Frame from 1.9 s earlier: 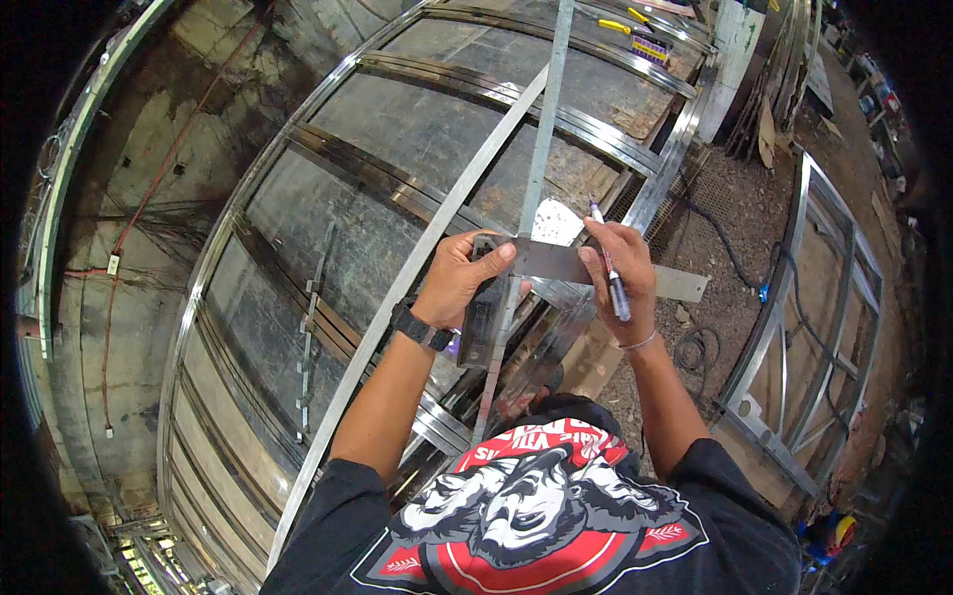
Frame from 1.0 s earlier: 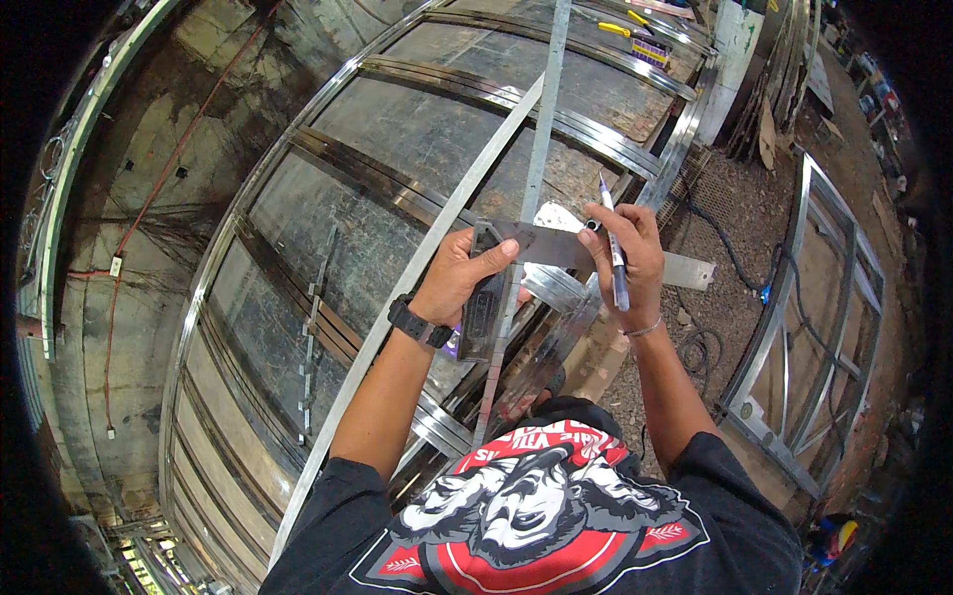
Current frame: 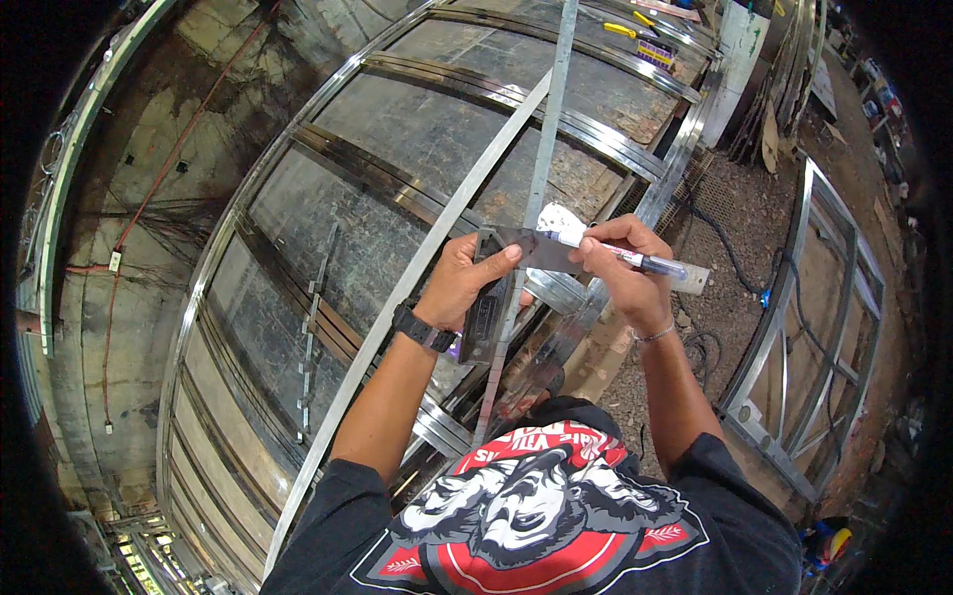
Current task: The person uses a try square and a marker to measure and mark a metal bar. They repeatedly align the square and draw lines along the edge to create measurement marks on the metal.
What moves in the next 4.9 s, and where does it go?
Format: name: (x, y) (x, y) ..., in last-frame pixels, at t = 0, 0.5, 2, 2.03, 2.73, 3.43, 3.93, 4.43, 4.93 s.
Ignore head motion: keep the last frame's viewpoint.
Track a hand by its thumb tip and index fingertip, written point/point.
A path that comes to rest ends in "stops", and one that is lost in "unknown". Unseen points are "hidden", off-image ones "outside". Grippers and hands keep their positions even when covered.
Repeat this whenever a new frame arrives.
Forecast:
steel try square with black handle: (548, 253) (547, 252) (566, 194) (566, 192) (565, 192) (565, 200) (564, 202) (568, 204) (569, 192)
white and blue marker pen: (618, 254) (616, 257) (659, 212) (658, 211) (661, 214) (647, 192) (647, 192) (641, 220) (651, 201)
long galvanized metal bar with marks: (538, 190) (535, 188) (547, 140) stops
left hand: (517, 248)/(523, 254) (514, 248)/(520, 248) (528, 187)/(531, 197) (528, 186)/(531, 196) (524, 184)/(530, 195) (527, 193)/(531, 199) (527, 194)/(532, 201) (528, 200)/(533, 195) (523, 184)/(536, 181)
right hand: (584, 243)/(588, 240) (587, 244)/(598, 216) (608, 184)/(621, 164) (608, 183)/(622, 163) (609, 184)/(624, 162) (611, 188)/(598, 165) (607, 189)/(596, 169) (616, 199)/(625, 169) (614, 182)/(631, 154)

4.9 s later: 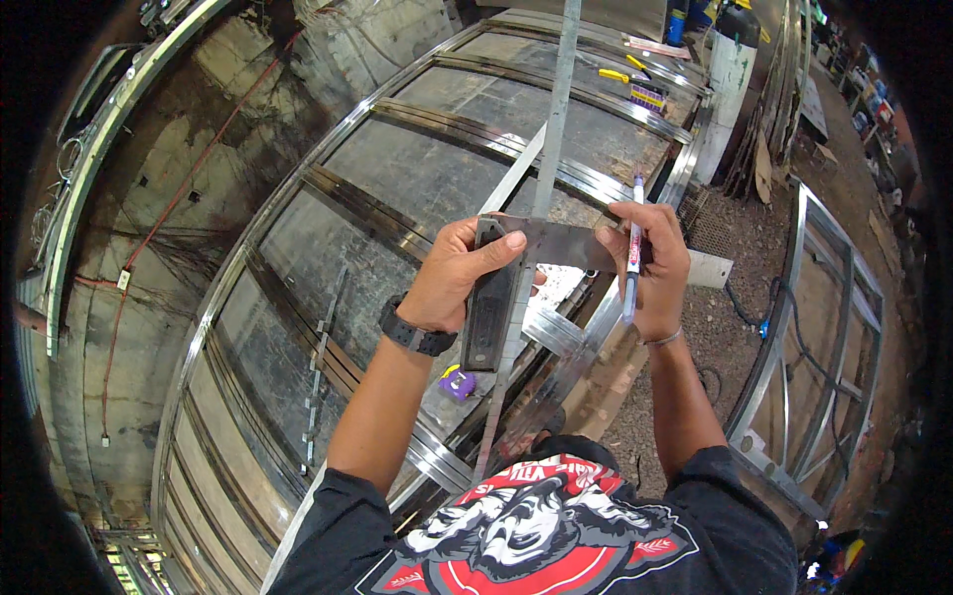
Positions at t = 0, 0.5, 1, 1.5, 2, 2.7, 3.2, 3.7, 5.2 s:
white and blue marker pen: (634, 248) (640, 243) (656, 242) (644, 231) (641, 234) (638, 250) (642, 234) stops
left hand: (518, 239)/(531, 234) (521, 223)/(524, 233) (520, 223)/(523, 231) (521, 227)/(526, 234) (520, 229)/(526, 239) (524, 236)/(536, 230) (525, 226)/(534, 221) stops
right hand: (601, 232)/(615, 207) (604, 225)/(618, 198) (619, 221)/(632, 191) (602, 224)/(599, 209) (601, 228)/(596, 217) (600, 231)/(613, 202) (604, 216)/(616, 188) (603, 211)/(617, 184) (603, 210)/(620, 181)

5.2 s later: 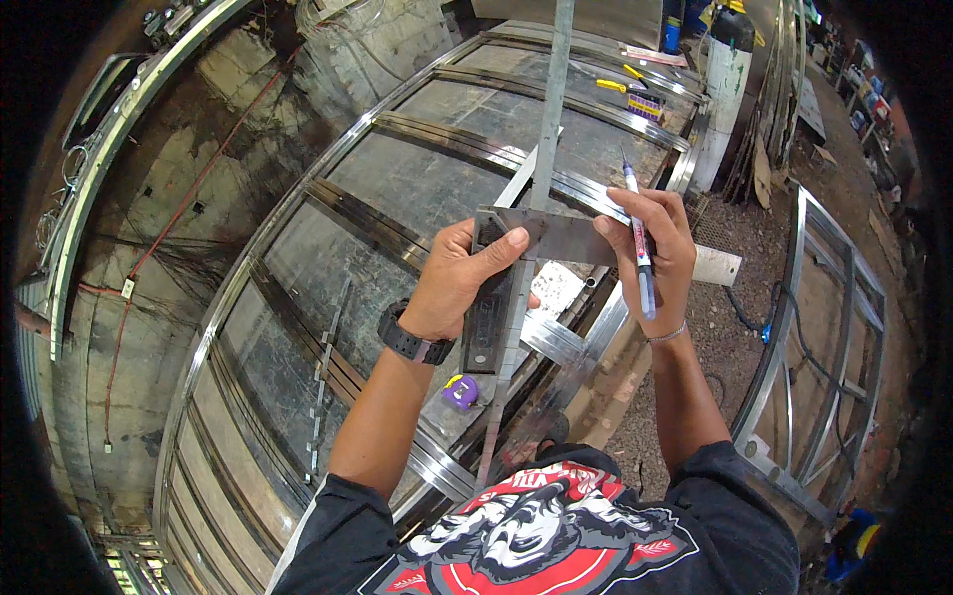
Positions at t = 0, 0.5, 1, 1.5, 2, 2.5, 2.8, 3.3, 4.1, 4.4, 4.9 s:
steel try square with black handle: (560, 238) (559, 239) (557, 242) (553, 245) (548, 255) (544, 248) (541, 269) stops
white and blue marker pen: (640, 239) (660, 239) (642, 230) (636, 234) (600, 256) (595, 256) (596, 265) (600, 258) (601, 262) (600, 261) (610, 264)
long galvanized metal bar with marks: (539, 201) (538, 202) (540, 204) (537, 207) (524, 219) (525, 218) (527, 233) stops
left hand: (520, 232)/(530, 239) (519, 232)/(529, 238) (523, 234)/(531, 239) (520, 236)/(527, 245) (507, 249)/(519, 250) (506, 251)/(518, 246) (510, 267)/(522, 253) (509, 263)/(513, 258) stops
right hand: (599, 221)/(614, 192) (620, 214)/(629, 189) (606, 218)/(586, 206) (600, 223)/(582, 215) (557, 282)/(580, 225) (559, 269)/(573, 230) (558, 272)/(572, 231) (559, 260)/(574, 221) (559, 264)/(577, 223) (559, 264)/(576, 223) (577, 259)/(568, 244)

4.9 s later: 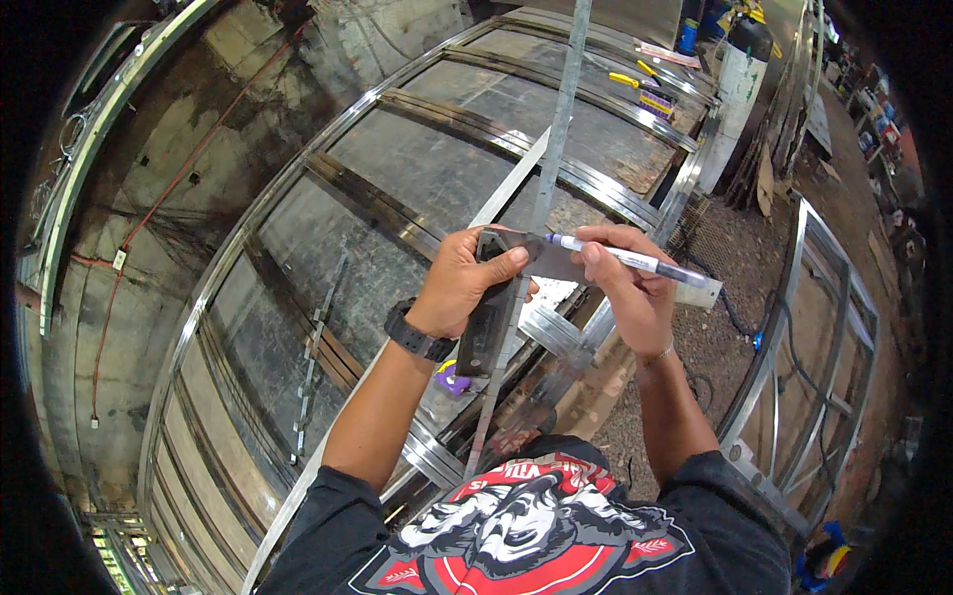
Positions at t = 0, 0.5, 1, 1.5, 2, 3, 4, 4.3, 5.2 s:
steel try square with black handle: (552, 260) (551, 262) (550, 274) (488, 375) (457, 359) (458, 301) (460, 309) (458, 309) (468, 317)
white and blue marker pen: (625, 259) (625, 257) (619, 283) (577, 384) (557, 361) (568, 295) (556, 312) (548, 313) (567, 313)
long galvanized metal bar with marks: (539, 225) (537, 226) (528, 239) (459, 343) (423, 335) (419, 296) (427, 304) (426, 306) (430, 313)
left hand: (525, 254)/(525, 248) (524, 255)/(524, 249) (514, 269)/(516, 263) (444, 383)/(455, 352) (412, 378)/(430, 347) (411, 311)/(421, 307) (412, 315)/(430, 302) (414, 315)/(430, 302) (419, 321)/(433, 292)
right hand: (593, 251)/(584, 234) (588, 249)/(580, 234) (589, 267)/(599, 243) (531, 361)/(547, 346) (504, 338)/(522, 322) (511, 267)/(530, 249) (492, 315)/(485, 284) (484, 314)/(474, 287) (511, 288)/(528, 250)

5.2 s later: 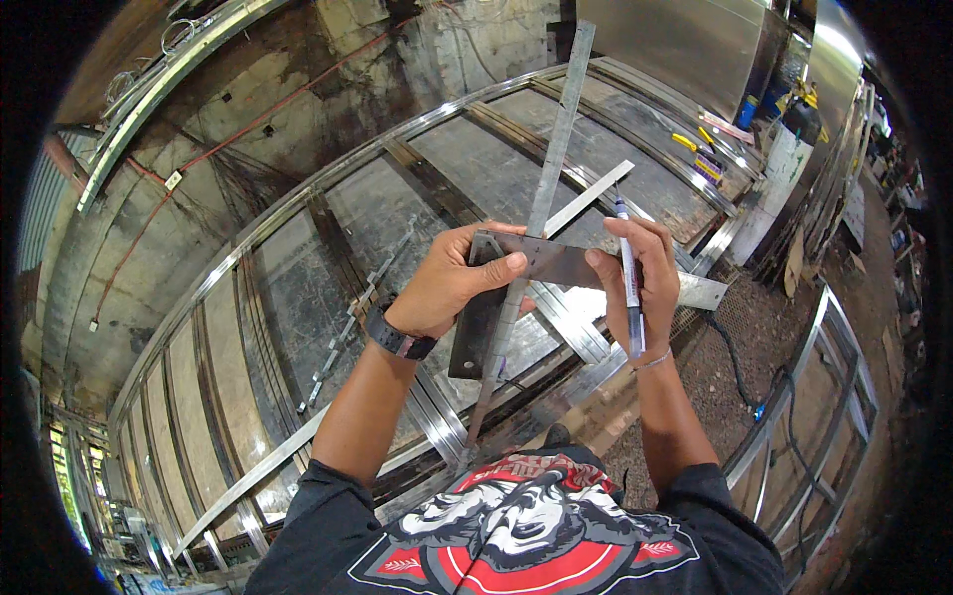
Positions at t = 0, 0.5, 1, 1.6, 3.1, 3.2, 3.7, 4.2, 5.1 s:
steel try square with black handle: (555, 263) (563, 245) (563, 245) (566, 246) (562, 256) (564, 249) (575, 234) (576, 227) (570, 237)
white and blue marker pen: (628, 275) (642, 258) (648, 263) (645, 267) (653, 294) (640, 271) (652, 255) (654, 249) (656, 247)
long galvanized metal bar with marks: (527, 253) (532, 244) (532, 243) (534, 245) (529, 254) (531, 248) (540, 242) (540, 237) (537, 245)
left hand: (523, 252)/(529, 242) (530, 235)/(530, 235) (525, 233)/(523, 241) (531, 233)/(528, 244) (522, 242)/(522, 253) (524, 235)/(523, 245) (538, 221)/(543, 213) (542, 211)/(541, 221) (539, 223)/(536, 224)
right hand: (590, 251)/(610, 221) (598, 231)/(623, 203) (612, 231)/(626, 207) (611, 235)/(619, 212) (600, 272)/(609, 245) (608, 244)/(620, 218) (611, 221)/(630, 205) (612, 211)/(631, 195) (599, 229)/(600, 208)

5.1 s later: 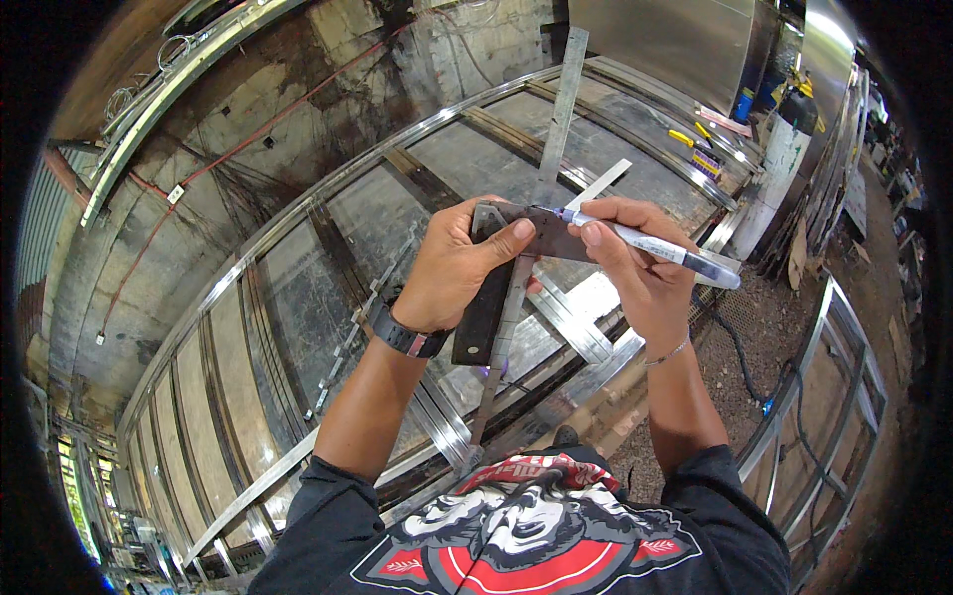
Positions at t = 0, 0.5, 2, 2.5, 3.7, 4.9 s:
steel try square with black handle: (561, 238) (563, 236) (579, 217) (573, 221) (572, 222) (593, 135)
white and blue marker pen: (646, 244) (658, 251) (657, 239) (668, 232) (651, 247) (687, 174)
long galvanized metal bar with marks: (529, 247) (528, 247) (536, 241) (533, 245) (531, 251) (543, 200)
left hand: (529, 226)/(528, 227) (527, 223)/(527, 226) (544, 206)/(542, 200) (541, 208)/(540, 209) (539, 213)/(545, 201) (554, 126)/(557, 136)
right hand: (588, 229)/(589, 208) (605, 232)/(604, 216) (617, 198)/(628, 175) (605, 208)/(614, 194) (602, 210)/(622, 186) (634, 122)/(656, 105)

